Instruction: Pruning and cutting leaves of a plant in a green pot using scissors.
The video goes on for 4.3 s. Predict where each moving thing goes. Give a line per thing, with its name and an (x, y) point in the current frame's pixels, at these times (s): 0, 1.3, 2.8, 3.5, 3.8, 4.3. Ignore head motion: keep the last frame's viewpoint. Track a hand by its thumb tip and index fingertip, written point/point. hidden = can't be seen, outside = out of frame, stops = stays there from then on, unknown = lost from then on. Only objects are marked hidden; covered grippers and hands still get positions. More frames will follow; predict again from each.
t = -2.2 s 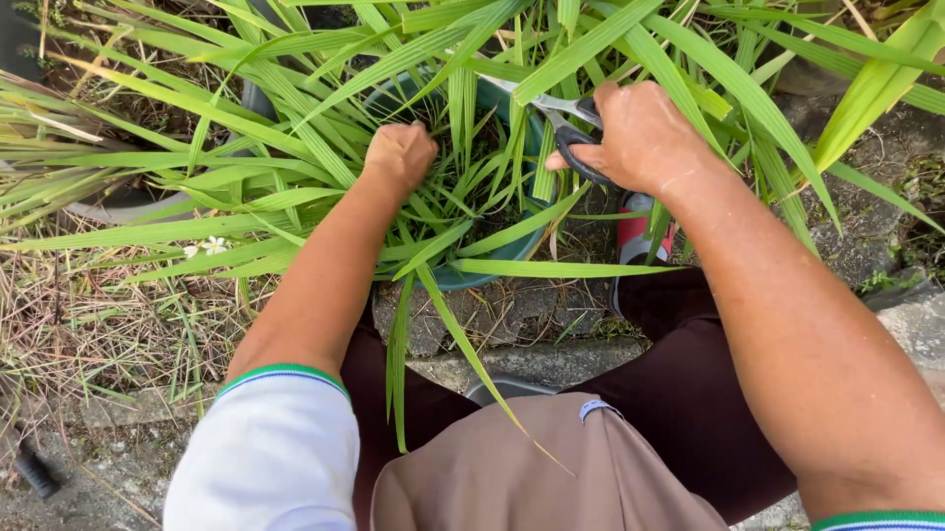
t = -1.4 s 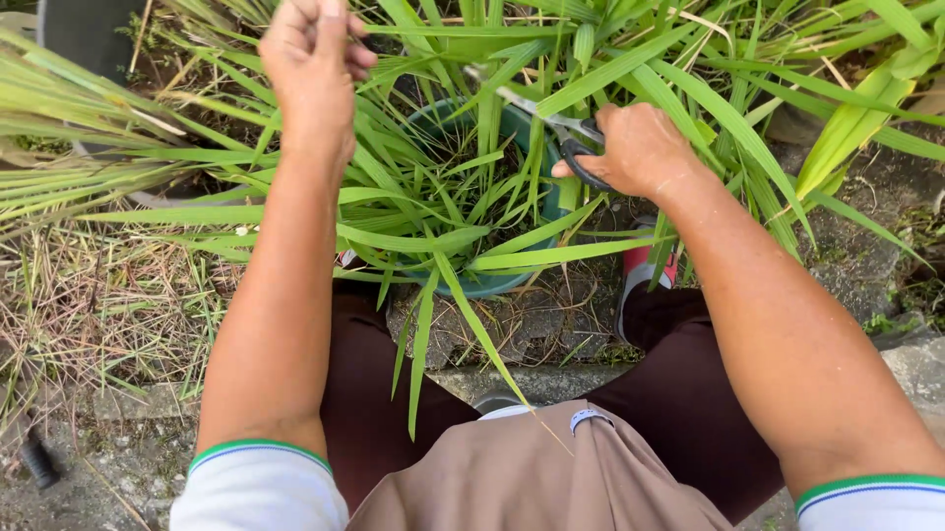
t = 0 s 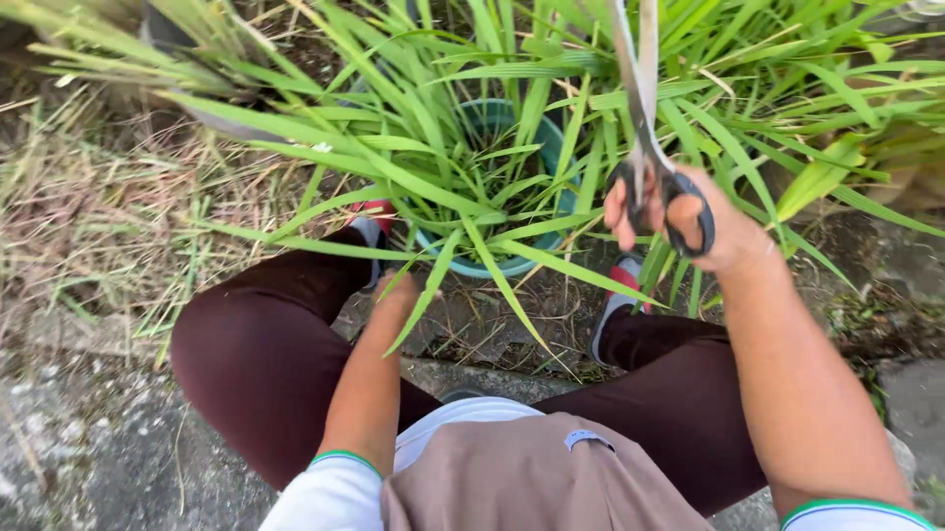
black-handled scissors: (645, 142) (548, 249) (588, 221) (657, 206) (680, 205) (655, 200)
green pot with long-leaved plant: (490, 189) (501, 226) (503, 196) stops
left hand: (440, 298)/(410, 275) (423, 158)/(419, 149) (512, 176)/(503, 153) (535, 155)/(535, 121) (540, 152)/(536, 125) (542, 162)/(540, 128)
right hand: (694, 217)/(615, 202) (524, 219)/(535, 240) (589, 265)/(627, 245) (663, 273)/(705, 220) (677, 266)/(730, 218) (659, 252)/(713, 225)

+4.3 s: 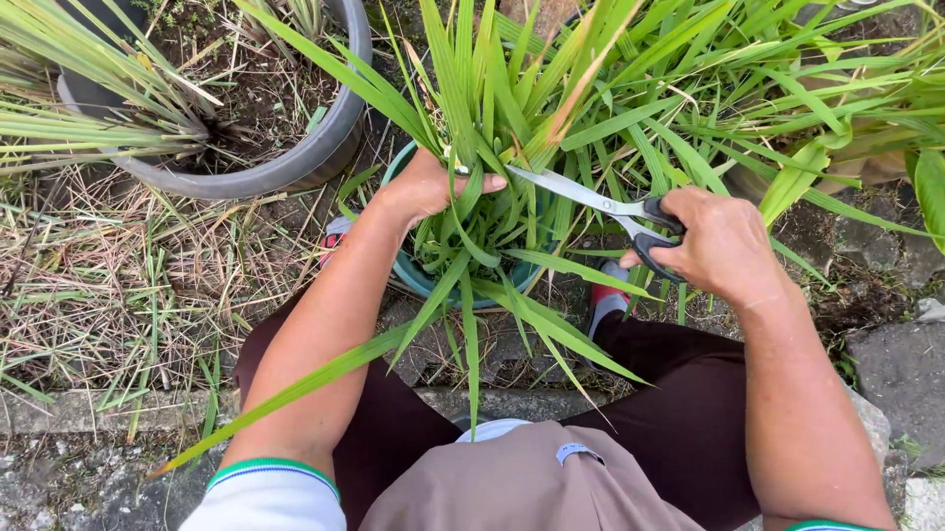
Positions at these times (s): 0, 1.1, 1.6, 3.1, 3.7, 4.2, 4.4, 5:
black-handled scissors: (617, 209) (642, 230) (651, 225) (639, 212) (517, 139) (564, 159) (618, 157) (601, 116)
left hand: (503, 184)/(494, 148) (536, 217)/(497, 127) (566, 221)/(541, 207) (570, 272)/(555, 235) (406, 101)/(404, 94) (412, 89)/(403, 82) (405, 87)/(399, 86) (387, 77)/(381, 84)
right hand: (629, 259)/(675, 227) (650, 278)/(690, 248) (652, 276)/(701, 253) (637, 277)/(677, 233) (526, 198)/(572, 150) (579, 218)/(616, 172) (624, 213)/(666, 183) (594, 166)/(640, 161)

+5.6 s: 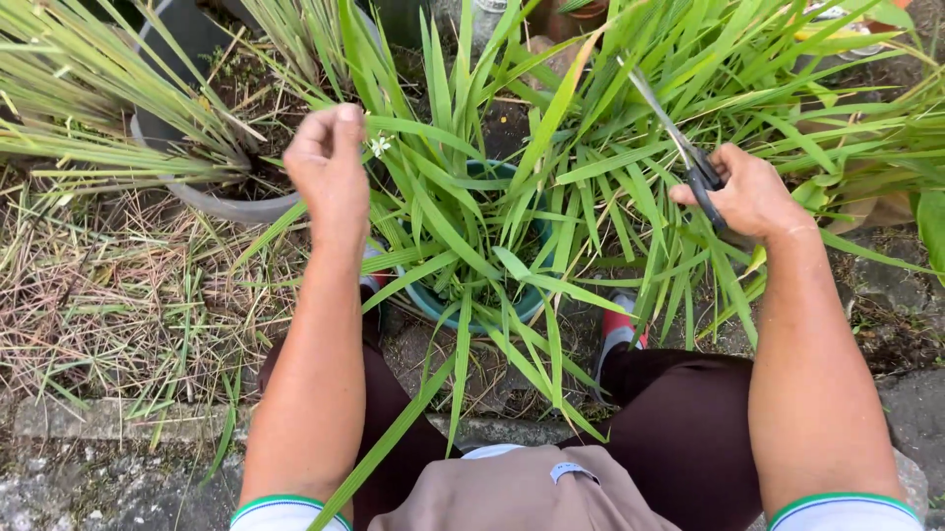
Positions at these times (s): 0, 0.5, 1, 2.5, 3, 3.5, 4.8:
black-handled scissors: (681, 142) (655, 203) (656, 206) (555, 173) (549, 181) (547, 160) (585, 146)
left hand: (343, 109)/(354, 113) (563, 183)/(559, 160) (561, 170)/(555, 186) (469, 131)/(460, 117) (479, 128)/(456, 111) (490, 133)/(486, 122) (498, 146)/(500, 136)
right hand: (675, 199)/(708, 184) (668, 260)/(692, 231) (671, 264)/(689, 232) (544, 197)/(562, 216) (544, 207)/(560, 220) (539, 180)/(554, 201) (569, 171)/(580, 176)

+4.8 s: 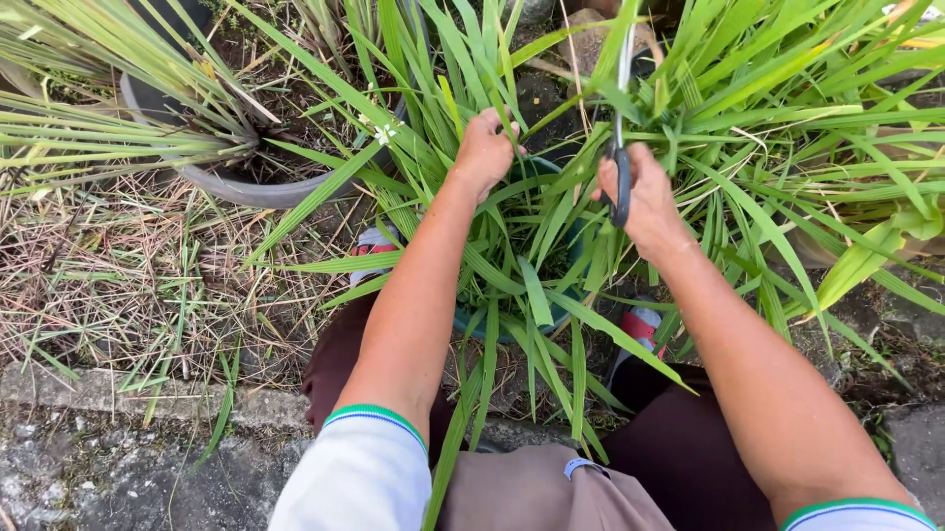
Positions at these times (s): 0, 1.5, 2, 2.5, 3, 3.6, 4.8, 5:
black-handled scissors: (619, 136) (656, 114) (691, 105) (593, 203) (572, 208) (450, 301) (434, 279) (549, 223)
left hand: (519, 125)/(521, 115) (489, 101)/(488, 90) (292, 169)/(293, 172) (393, 217)/(378, 201) (381, 213)/(377, 206) (386, 226)/(381, 224) (236, 219)/(244, 217) (187, 216)/(199, 217)
right hand: (599, 161)/(608, 167) (624, 153)/(669, 145) (660, 178)/(708, 156) (601, 268)/(639, 211) (582, 269)/(615, 212) (468, 316)/(468, 337) (489, 290)/(438, 341) (664, 281)/(536, 303)

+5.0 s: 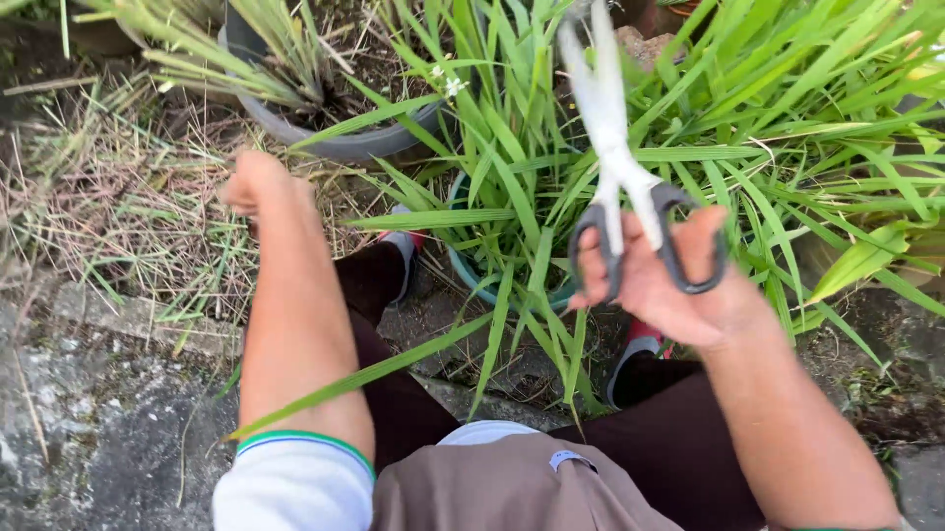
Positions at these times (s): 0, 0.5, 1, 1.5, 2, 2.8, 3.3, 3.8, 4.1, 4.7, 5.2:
black-handled scissors: (616, 159) (704, 143) (650, 155) (577, 185) (564, 182) (740, 242) (760, 222) (757, 232) (748, 233) (721, 231) (704, 237)
left hand: (256, 162)/(265, 165) (495, 135)/(499, 127) (504, 127)/(480, 123) (495, 112)/(490, 114) (484, 29)/(478, 35) (421, 271)/(412, 258) (535, 296)/(541, 280) (569, 361)/(572, 357) (550, 293)/(544, 289) (536, 242)/(538, 247) (525, 263)/(525, 257)
right hand: (727, 215)/(591, 243) (750, 191)/(691, 190) (680, 190)/(638, 214) (608, 205)/(569, 239) (586, 196)/(555, 233) (749, 286)/(746, 281) (775, 273)/(772, 259) (784, 290)/(785, 270) (774, 288)/(780, 267) (750, 292)/(762, 278) (731, 297)/(747, 280)

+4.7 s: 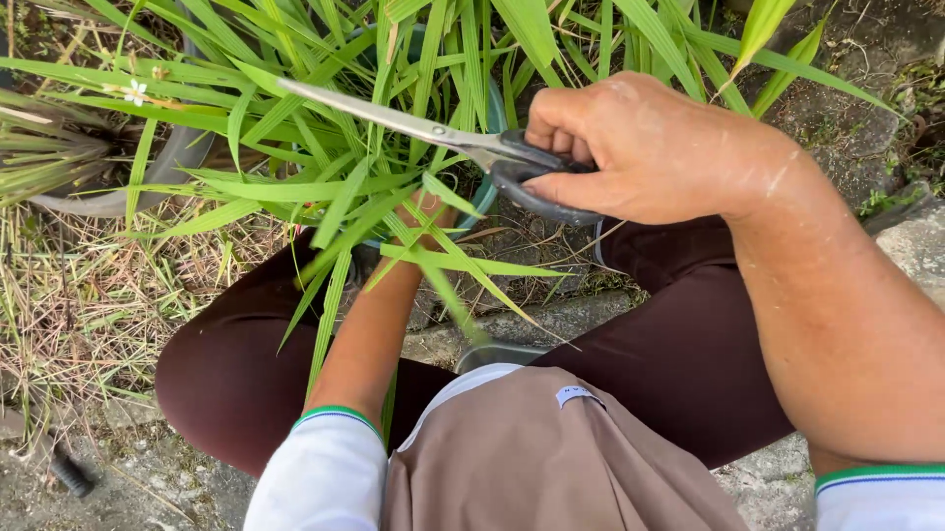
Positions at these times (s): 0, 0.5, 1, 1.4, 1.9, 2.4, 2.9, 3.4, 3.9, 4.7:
black-handled scissors: (465, 142) (446, 164) (430, 167) (435, 166) (433, 163) (435, 170) (437, 166) (436, 171) (439, 162) (436, 151)
left hand: (441, 185)/(450, 187) (450, 208)/(448, 202) (436, 196)/(427, 189) (413, 182)/(413, 172) (403, 203)/(403, 195) (409, 205)/(407, 198) (419, 211)/(414, 207) (425, 193)/(426, 180) (457, 196)/(447, 178) (471, 169)/(461, 151)
right hand: (537, 194)/(554, 161) (515, 215)/(537, 176) (500, 218)/(532, 171) (503, 215)/(528, 167) (503, 212)/(527, 162) (501, 216)/(526, 170) (504, 210)/(529, 164) (501, 214)/(525, 167) (502, 208)/(532, 160) (498, 202)/(530, 154)

